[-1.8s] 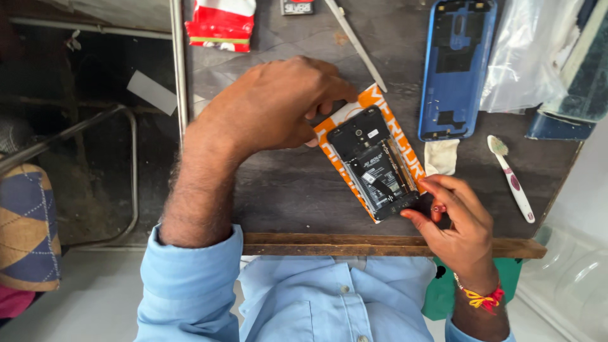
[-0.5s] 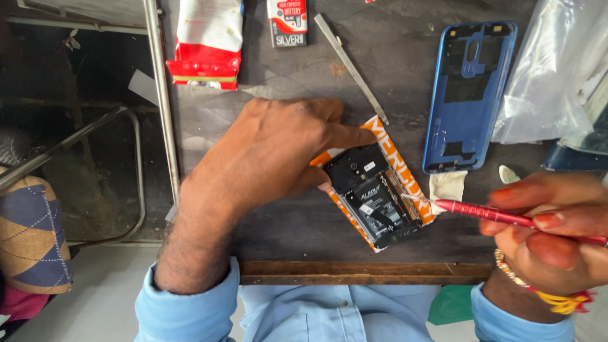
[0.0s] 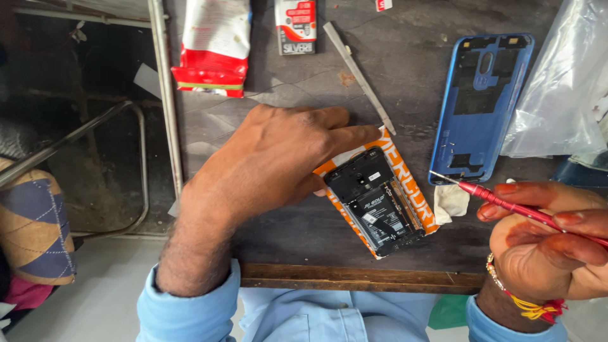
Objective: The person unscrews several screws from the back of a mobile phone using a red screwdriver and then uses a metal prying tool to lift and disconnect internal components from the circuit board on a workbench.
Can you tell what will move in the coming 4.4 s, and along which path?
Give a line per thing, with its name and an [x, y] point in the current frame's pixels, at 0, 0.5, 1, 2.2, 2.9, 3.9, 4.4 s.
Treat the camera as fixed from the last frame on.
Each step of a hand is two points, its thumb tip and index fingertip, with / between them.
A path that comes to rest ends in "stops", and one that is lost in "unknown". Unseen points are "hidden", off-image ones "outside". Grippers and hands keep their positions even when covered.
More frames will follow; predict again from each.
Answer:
red screwdriver: [518, 209] [418, 238] [394, 233] [389, 208] [355, 207] [361, 204] [361, 205]
opened mobile phone: [374, 200] [374, 209] [367, 210] [362, 206] stops
left hand: [333, 171]/[380, 127] [338, 193]/[383, 155] [335, 180]/[374, 153] [335, 171]/[368, 145] [341, 169]/[369, 142] [343, 165]/[369, 141] [343, 167]/[368, 145]
right hand: [588, 263]/[554, 216] [428, 274]/[438, 236] [396, 262]/[417, 231] [395, 200]/[410, 203] [371, 231]/[378, 228] [388, 233]/[376, 210] [389, 228]/[373, 208]

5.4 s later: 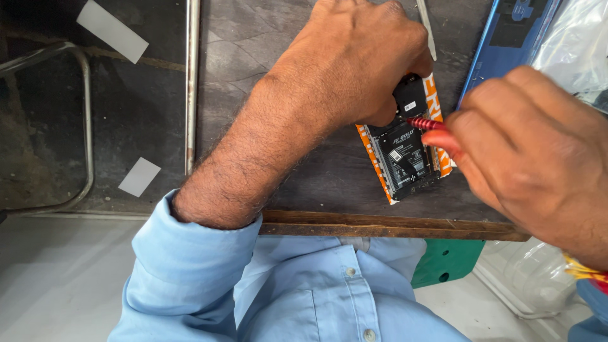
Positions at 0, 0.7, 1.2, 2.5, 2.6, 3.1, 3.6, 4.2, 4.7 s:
red screwdriver: [432, 125] [422, 123] [465, 135] [552, 145] [507, 144] [439, 141] [441, 137] [463, 136] [504, 147]
opened mobile phone: [403, 140] [397, 138] [401, 140] [423, 143] [423, 143] [395, 134] [391, 134] [396, 138] [394, 153]
black plastic motherboard cover: [409, 99] [409, 99] [409, 99] [409, 99] [409, 99] [409, 99] [395, 104] [376, 117] [451, 37]
left hand: [378, 100]/[420, 70] [392, 112]/[406, 68] [391, 101]/[414, 66] [392, 118]/[413, 67] [373, 150]/[440, 73] [371, 111]/[450, 63] [367, 114]/[449, 66] [385, 112]/[463, 72] [463, 12]/outside
right hand: [447, 150]/[455, 133] [437, 137]/[438, 117] [463, 155]/[499, 139] [588, 157]/[572, 149] [535, 153]/[529, 144] [453, 150]/[455, 140] [456, 151]/[458, 139] [482, 154]/[479, 140] [519, 170]/[516, 152]

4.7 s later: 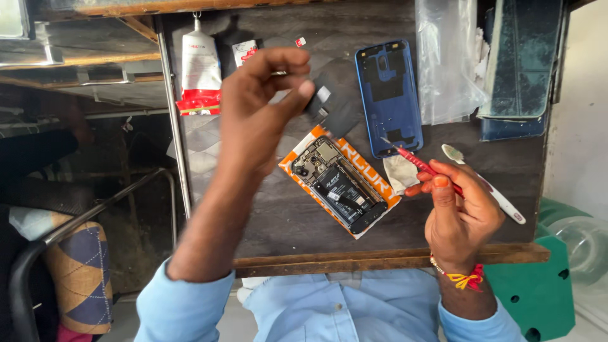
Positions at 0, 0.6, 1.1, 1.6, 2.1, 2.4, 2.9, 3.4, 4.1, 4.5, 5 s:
red screwdriver: [420, 163] [440, 172] [440, 169] [439, 168] [436, 171] [442, 178] [421, 210] [398, 219] [284, 196] [423, 131] [409, 68]
opened mobile phone: [339, 185] [339, 185] [339, 185] [339, 185] [339, 185] [339, 185] [330, 181] [326, 180] [322, 174] stops
black plastic motherboard cover: [328, 105] [396, 78] [403, 92] [406, 82] [388, 74] stops
small black camera lens cover: hidden hidden hidden hidden hidden hidden hidden [284, 182] hidden hidden [388, 71]
left hand: [310, 93]/[302, 61] [382, 72]/[395, 51] [394, 77]/[415, 37] [387, 78]/[416, 43] [381, 76]/[390, 35] [307, 166]/[338, 116] [297, 166]/[330, 129] [293, 165]/[326, 133] [285, 105]/[286, 79] [288, 108]/[287, 80] [291, 112]/[290, 84]
right hand: [439, 179]/[435, 164] [455, 187]/[452, 172] [456, 184]/[452, 169] [456, 183]/[452, 169] [453, 185]/[456, 177] [463, 187]/[466, 189] [408, 212]/[400, 205] [376, 211]/[382, 201] [299, 193]/[292, 179] [400, 144]/[399, 140] [395, 77]/[399, 65]

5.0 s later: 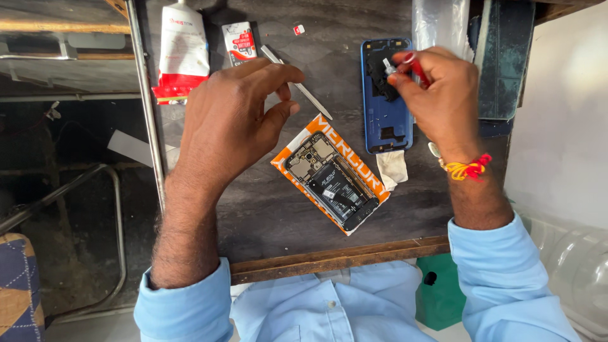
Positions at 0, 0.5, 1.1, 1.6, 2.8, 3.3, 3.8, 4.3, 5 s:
red screwdriver: [416, 68] [433, 217] [392, 217] [374, 212] [407, 184] [398, 167] [409, 189] [409, 189] hidden
metal prying tool: [298, 84] [298, 84] [298, 84] [298, 84] [298, 84] [298, 84] [282, 67] [394, 90] [325, 121]
opened mobile phone: [332, 181] [332, 181] [322, 178] [307, 173] [308, 163] [305, 168] [301, 174] [294, 170] [285, 170]
left hand: [296, 109]/[298, 78] [274, 133]/[293, 124] [286, 152]/[318, 122] [275, 142]/[304, 113] [257, 157]/[295, 109] [264, 155]/[303, 108] [258, 150]/[298, 112] [269, 146]/[296, 111] [276, 156]/[299, 112]
right hand: [393, 75]/[399, 62] [402, 209]/[407, 198] [384, 209]/[383, 194] [367, 205]/[367, 190] [404, 189]/[410, 176] [398, 172]/[407, 159] [313, 91]/[322, 89] [379, 124]/[372, 123] [327, 143]/[330, 132]

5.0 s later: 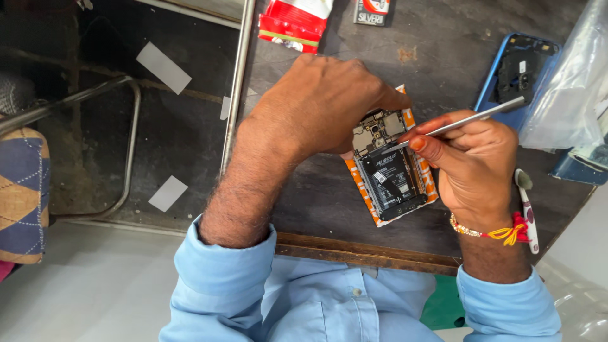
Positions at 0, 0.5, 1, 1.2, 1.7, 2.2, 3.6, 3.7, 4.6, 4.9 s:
metal prying tool: [454, 124] [435, 123] [432, 121] [433, 119] [433, 114] [433, 112] [473, 117] [474, 115] [463, 98] [445, 96]
right hand: [417, 141]/[425, 130] [403, 138]/[419, 122] [400, 138]/[413, 122] [401, 139]/[413, 122] [398, 136]/[411, 121] [395, 138]/[406, 121] [440, 126]/[451, 117] [438, 127]/[449, 119] [423, 121]/[433, 106] [418, 116]/[426, 105]

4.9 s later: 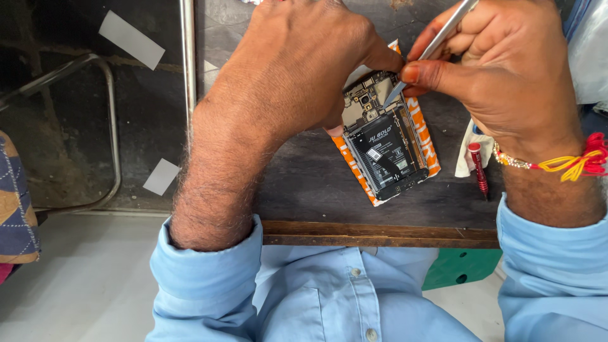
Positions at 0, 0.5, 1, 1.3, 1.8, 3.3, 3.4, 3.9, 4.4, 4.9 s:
metal prying tool: [437, 42] [418, 46] [448, 56] [474, 54] [491, 75] [482, 61] [483, 62] [476, 68] [459, 63] [441, 60]
left hand: [344, 96]/[394, 55] [339, 112]/[399, 52] [336, 96]/[394, 53] [339, 125]/[407, 68] [340, 125]/[401, 65] [345, 132]/[408, 72] [369, 121]/[402, 76] [382, 81]/[397, 68] [379, 81]/[404, 67] [379, 72]/[412, 59]
right hand: [407, 71]/[416, 57] [411, 56]/[413, 48] [424, 76]/[432, 61] [431, 80]/[441, 65] [453, 83]/[464, 80] [443, 78]/[454, 72] [443, 80]/[453, 72] [435, 81]/[445, 80] [429, 74]/[439, 65] [415, 78]/[421, 69]

